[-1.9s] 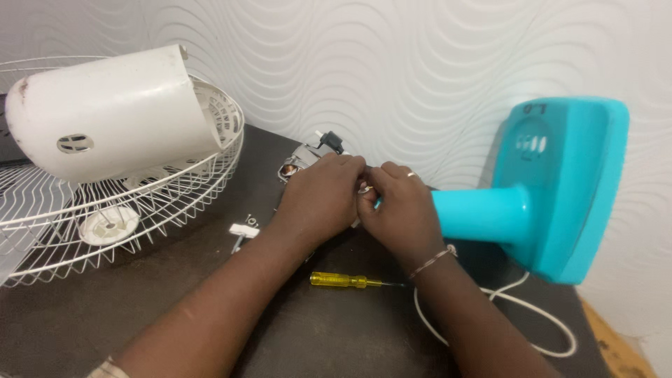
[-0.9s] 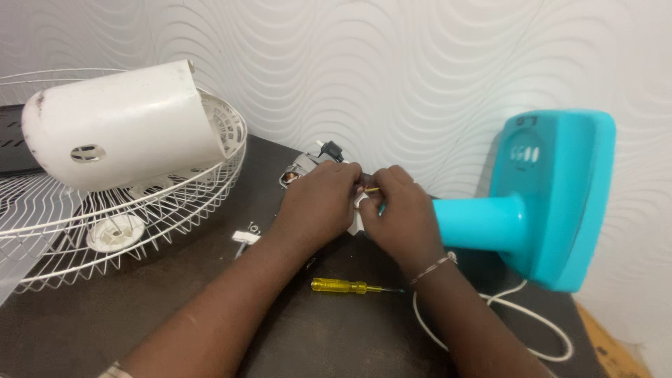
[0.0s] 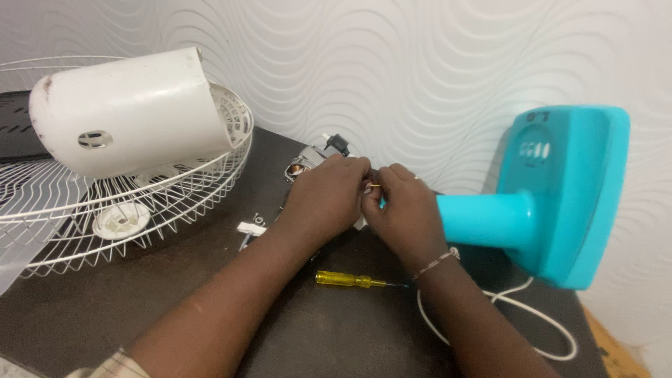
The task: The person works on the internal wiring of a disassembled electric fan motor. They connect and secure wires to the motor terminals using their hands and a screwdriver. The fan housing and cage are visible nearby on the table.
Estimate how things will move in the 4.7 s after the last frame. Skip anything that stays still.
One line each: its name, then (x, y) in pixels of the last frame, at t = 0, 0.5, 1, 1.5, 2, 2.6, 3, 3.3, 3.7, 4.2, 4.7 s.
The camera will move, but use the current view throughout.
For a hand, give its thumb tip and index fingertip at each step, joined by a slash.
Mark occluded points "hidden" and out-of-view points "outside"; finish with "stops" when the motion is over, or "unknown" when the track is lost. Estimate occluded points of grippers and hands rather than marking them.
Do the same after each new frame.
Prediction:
bundle of thin red and yellow motor wires: (373, 185) (375, 185) (373, 187) (371, 190) (372, 190) (376, 179) (378, 177) (384, 174) (375, 176) stops
right hand: (370, 193)/(377, 187) (370, 190)/(376, 183) (367, 192)/(378, 189) (369, 192)/(372, 190) (369, 192)/(369, 184) (373, 183)/(379, 172) (370, 190)/(383, 166) (369, 192)/(390, 146) (372, 193)/(400, 133) stops

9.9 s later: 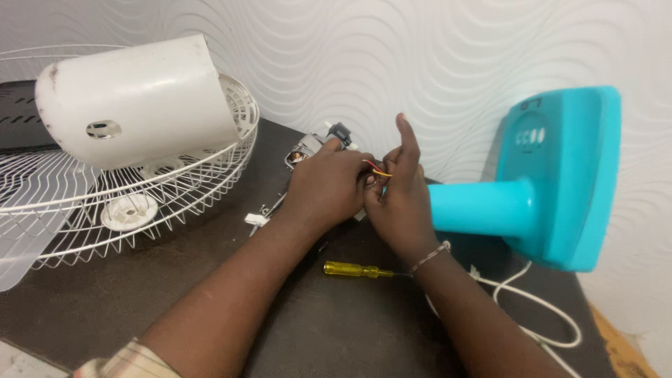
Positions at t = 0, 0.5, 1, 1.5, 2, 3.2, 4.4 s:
bundle of thin red and yellow motor wires: (378, 170) (378, 172) (380, 172) (381, 173) (372, 172) (378, 183) (359, 163)
left hand: (371, 172)/(370, 171) (369, 176)/(366, 173) (369, 176)/(369, 171) (363, 170)/(364, 165) (361, 173)/(366, 167) (364, 172)/(369, 167) (350, 172)/(347, 162)
right hand: (374, 185)/(406, 118) (371, 183)/(408, 116) (373, 183)/(412, 117) (374, 184)/(413, 116) (375, 182)/(393, 118) (380, 188)/(424, 112) (378, 170)/(376, 156)

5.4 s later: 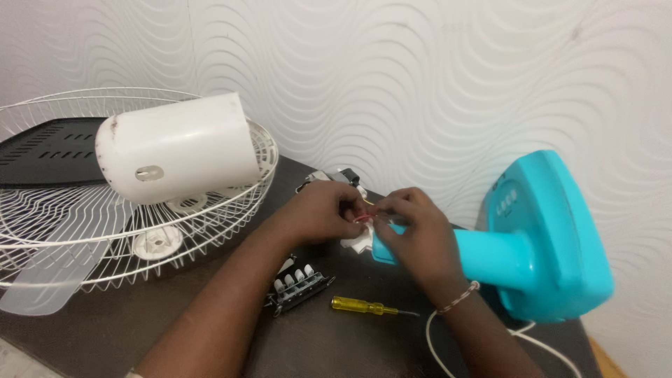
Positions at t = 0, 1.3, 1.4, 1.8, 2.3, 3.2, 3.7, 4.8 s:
bundle of thin red and yellow motor wires: (365, 215) (369, 201) (371, 202) (376, 201) (375, 200) (377, 208) (378, 204) (376, 202)
left hand: (362, 234)/(361, 219) (363, 220)/(368, 206) (362, 221)/(372, 207) (373, 214)/(371, 203) (372, 206)/(372, 196) (378, 201)/(374, 194) stops
right hand: (374, 221)/(376, 208) (381, 210)/(384, 206) (386, 204)/(388, 200) (378, 207)/(385, 204) (376, 207)/(381, 204) (396, 194)/(392, 195) (385, 200)/(389, 211) (386, 199)/(388, 212)

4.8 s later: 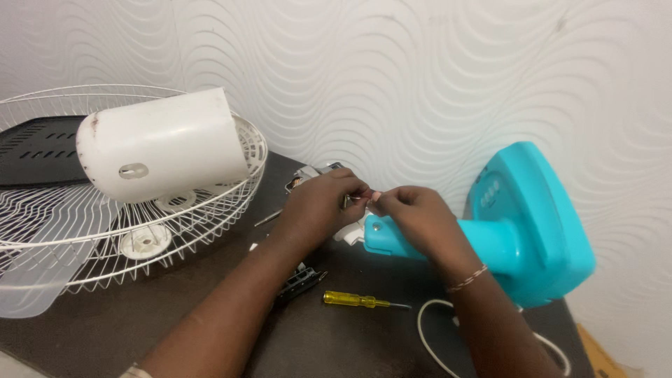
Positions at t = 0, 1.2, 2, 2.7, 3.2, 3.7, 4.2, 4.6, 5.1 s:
left hand: (369, 203)/(365, 194) (363, 215)/(361, 202) (366, 204)/(363, 197) (362, 209)/(360, 197) (363, 200)/(361, 190) (367, 199)/(362, 192) (357, 215)/(359, 203) (356, 210)/(355, 199) (364, 203)/(359, 193)
right hand: (378, 196)/(380, 209) (374, 211)/(379, 200) (378, 195)/(383, 194) (369, 208)/(382, 181) (390, 187)/(390, 194) (375, 193)/(371, 210) (369, 214)/(375, 204) (372, 199)/(377, 210) (367, 200)/(369, 209)

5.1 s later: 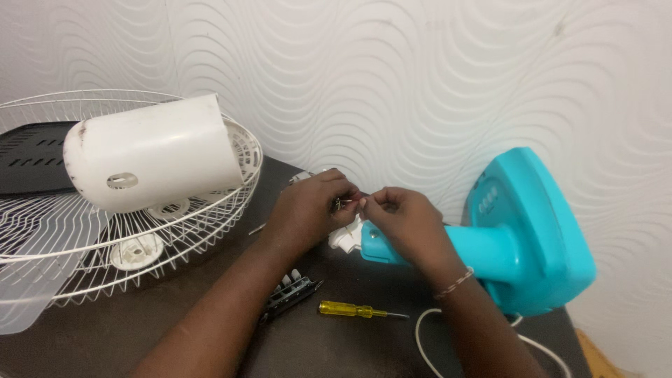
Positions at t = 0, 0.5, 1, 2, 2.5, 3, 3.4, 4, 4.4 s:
left hand: (359, 208)/(354, 198) (357, 210)/(357, 200) (358, 216)/(355, 203) (358, 207)/(353, 198) (361, 206)/(355, 198) (350, 219)/(348, 208) (350, 206)/(351, 194) stops
right hand: (361, 204)/(364, 213) (372, 199)/(374, 208) (365, 214)/(371, 209) (372, 199)/(389, 188) (366, 203)/(384, 187) (358, 217)/(361, 181) (351, 249)/(361, 233) (359, 205)/(367, 203) (364, 198)/(364, 196)

